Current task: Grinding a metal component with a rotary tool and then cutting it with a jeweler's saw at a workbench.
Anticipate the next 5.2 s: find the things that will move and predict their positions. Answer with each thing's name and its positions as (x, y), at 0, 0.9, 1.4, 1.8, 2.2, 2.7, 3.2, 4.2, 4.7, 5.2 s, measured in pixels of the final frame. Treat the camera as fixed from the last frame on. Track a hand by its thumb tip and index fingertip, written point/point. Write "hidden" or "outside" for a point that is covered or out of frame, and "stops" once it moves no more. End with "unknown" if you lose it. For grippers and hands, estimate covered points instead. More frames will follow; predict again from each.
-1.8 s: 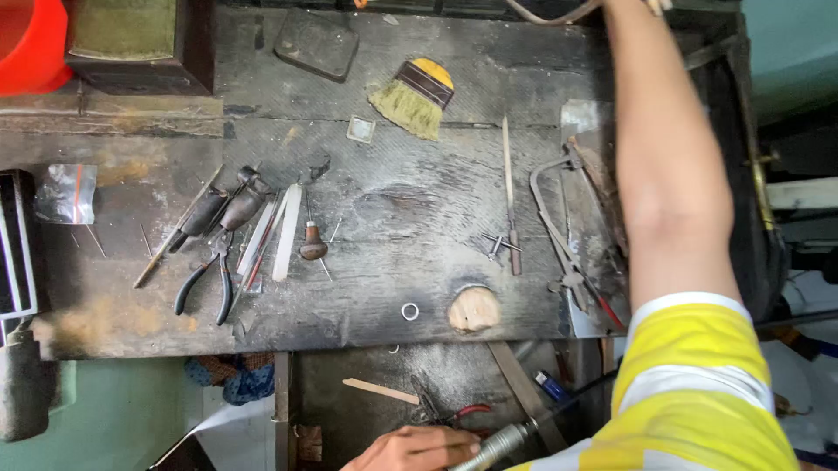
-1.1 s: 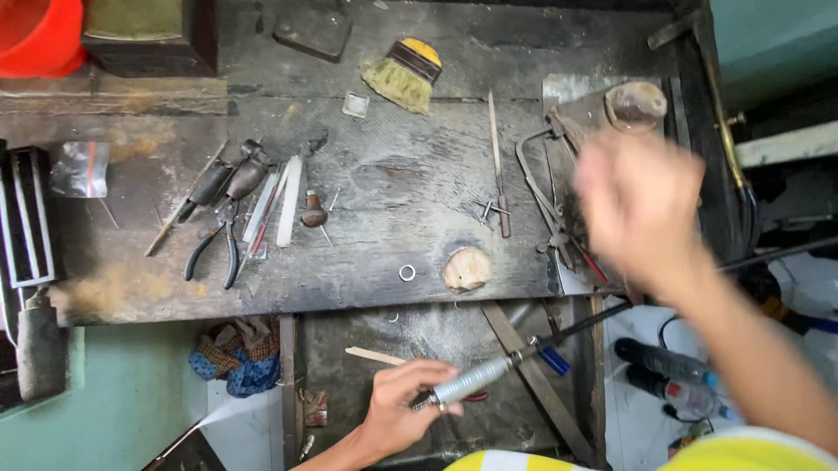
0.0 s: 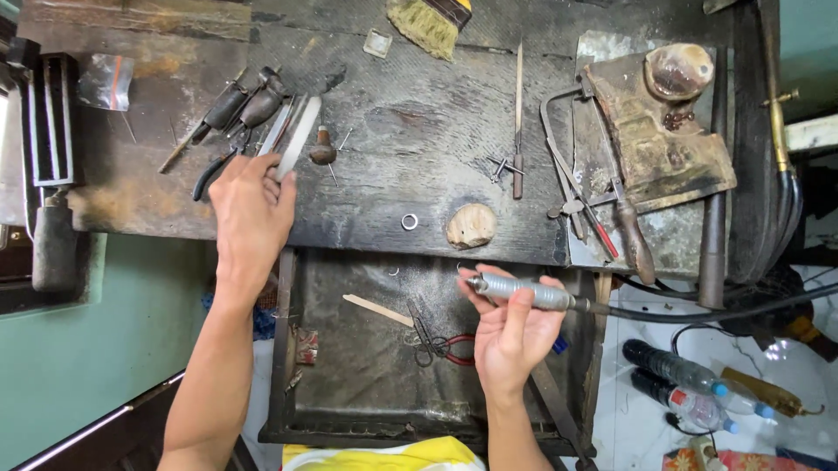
silver rotary tool handpiece: (521, 292) (492, 271) (561, 248) (568, 243) (560, 246) (556, 247) (557, 247) (552, 249) (553, 244) (552, 240)
flat white sanding stick: (299, 139) (423, 246) (325, 175) stops
small silver ring: (410, 221) (410, 221) (410, 221) (491, 202) (487, 212) stops
left hand: (289, 174)/(278, 159) (412, 289)/(411, 274) (378, 225)/(375, 198) (484, 205)/(497, 179) (483, 210)/(492, 205) (486, 213)/(488, 209) stops
right hand: (523, 291)/(536, 280) (492, 272)/(511, 260) (568, 247)/(588, 241) (574, 242)/(599, 236) (554, 239)/(594, 243) (541, 236)/(585, 244) (541, 236)/(585, 245) (538, 237)/(581, 248) (536, 231)/(576, 238) (529, 223)/(574, 230)

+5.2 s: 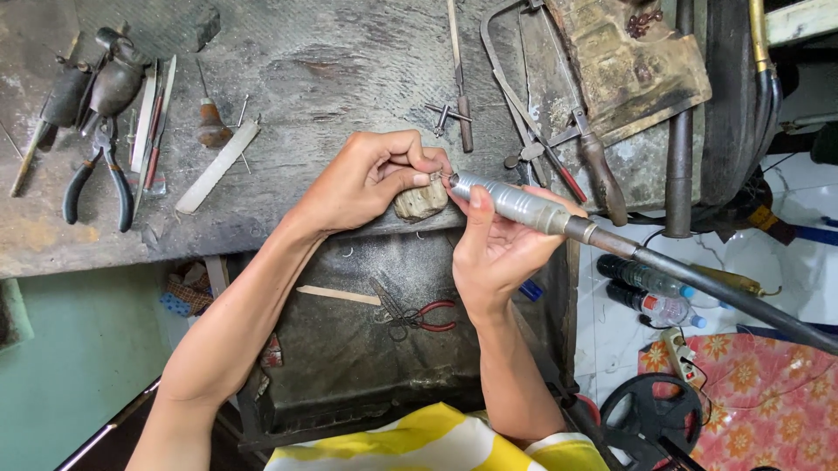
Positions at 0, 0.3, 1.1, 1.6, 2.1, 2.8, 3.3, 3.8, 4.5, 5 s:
right hand: (482, 188)/(535, 187) (490, 195)/(542, 194) (503, 197)/(552, 197) (495, 195)/(547, 197) (487, 194)/(500, 184) (481, 190)/(493, 181) stops

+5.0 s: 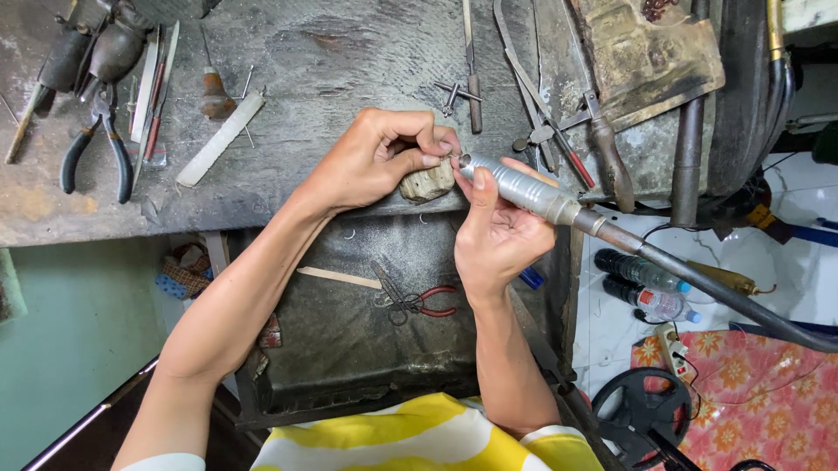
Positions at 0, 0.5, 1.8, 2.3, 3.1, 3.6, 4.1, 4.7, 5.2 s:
silver rotary tool handpiece: (520, 190) (520, 190) (546, 217) (533, 247) (508, 257) (506, 258) (571, 193) (593, 21) (607, 32)
small silver ring: (444, 158) (445, 158) (442, 153) (373, 174) (355, 179) stops
left hand: (441, 159)/(440, 159) (442, 160)/(439, 161) (438, 155)/(450, 139) (376, 184)/(376, 142) (448, 264)/(447, 269) (396, 280)/(388, 287) (387, 301)/(395, 287) (368, 311)/(374, 291) (374, 311)/(387, 297)
right hand: (486, 171)/(502, 161) (484, 169)/(502, 162) (514, 195)/(528, 184) (512, 241)/(515, 225) (499, 270)/(501, 246) (495, 273)/(496, 250) (576, 204)/(579, 186) (582, 76)/(597, 43) outside

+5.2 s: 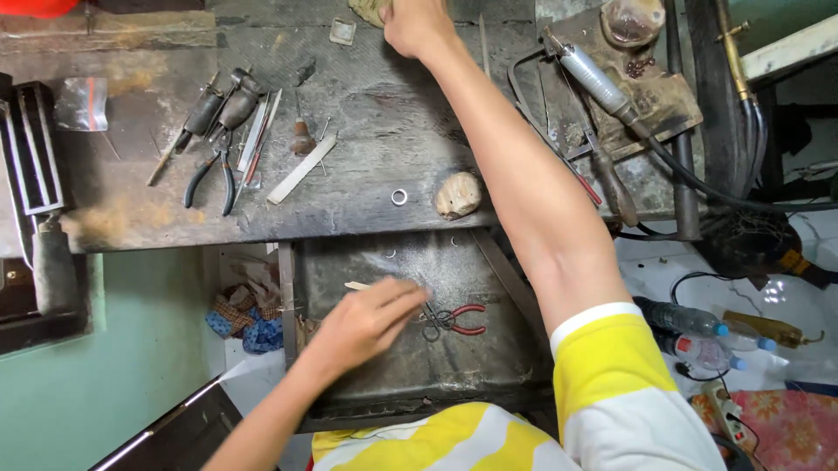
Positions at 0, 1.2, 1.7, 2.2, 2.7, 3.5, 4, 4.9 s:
small silver ring: (399, 198) (399, 198) (399, 229) (398, 260) (398, 280) (390, 275) stops
wide brush with yellow handle: (372, 10) (518, 182) (511, 237) (500, 240) (499, 135) (416, 165) (393, 195) (412, 252)
left hand: (414, 306)/(426, 292) (406, 156)/(416, 137) (400, 217)/(413, 210) (405, 260)/(394, 255) (401, 285)/(399, 282) (394, 282)/(392, 274) (399, 290)/(394, 285) (397, 282)/(390, 280)
right hand: (394, 11)/(395, 20) (546, 171)/(500, 179) (561, 241)/(510, 227) (533, 249)/(508, 232) (525, 158)/(490, 149) (406, 197)/(397, 160) (431, 223)/(402, 200) (455, 271)/(430, 253)

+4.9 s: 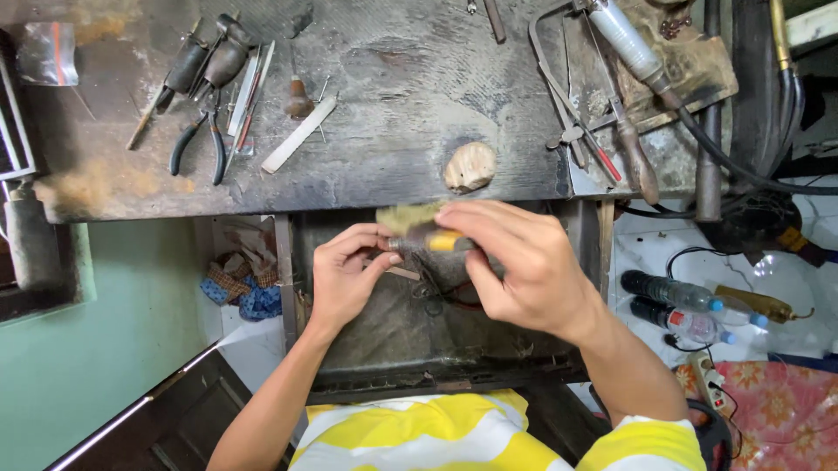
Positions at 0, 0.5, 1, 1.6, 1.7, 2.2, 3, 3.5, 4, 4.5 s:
small silver ring: (394, 246) (425, 240) (423, 193) (481, 154) (491, 146) (499, 148) (493, 151) (495, 152) (499, 150) (421, 177)
wide brush with yellow handle: (422, 226) (471, 209) (470, 61) stops
red-handled needle file: (580, 126) (580, 126) hidden hidden hidden (524, 194) (514, 197) (510, 198) (522, 201) (504, 155)
left hand: (402, 256)/(394, 254) (431, 246)/(420, 245) (424, 199)/(416, 185) (485, 163)/(488, 146) (493, 154)/(496, 142) (496, 151)/(499, 134) (490, 157)/(482, 102) (490, 159)/(482, 102) (493, 156)/(477, 98) (421, 182)/(417, 178)
right hand: (469, 248)/(443, 229) (508, 226)/(505, 193) (550, 89)/(577, 45) (594, 178)/(585, 173) (585, 219)/(575, 200) (548, 237)/(538, 221) (531, 223)/(522, 205) (524, 224)/(519, 204) (536, 221)/(532, 203) (564, 160)/(562, 149)

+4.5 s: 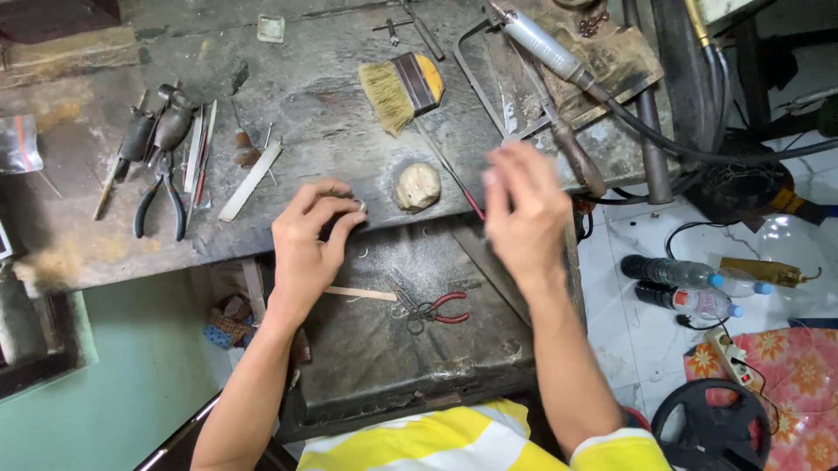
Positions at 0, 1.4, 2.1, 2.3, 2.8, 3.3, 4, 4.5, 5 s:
small silver ring: (361, 205) (344, 212) (344, 212) (344, 212) (344, 212) (344, 212) (376, 239) (375, 238) (369, 240)
jeweler's saw with wooden handle: (534, 109) (401, 356) (378, 391) (375, 385) (396, 304) (437, 314) (435, 326) stops
left hand: (363, 210)/(359, 207) (416, 370)/(426, 298) (368, 369)/(400, 348) (372, 368)/(403, 344) (392, 290)/(395, 249) (360, 242)/(351, 213) (379, 249)/(376, 231) (377, 251)/(373, 228) (373, 249)/(373, 228)
right hand: (497, 168)/(493, 158) (463, 330)/(454, 333) (433, 397)/(446, 416) (427, 387)/(438, 407) (400, 373)/(414, 318) (436, 372)/(436, 297) (445, 383)/(423, 305) stops

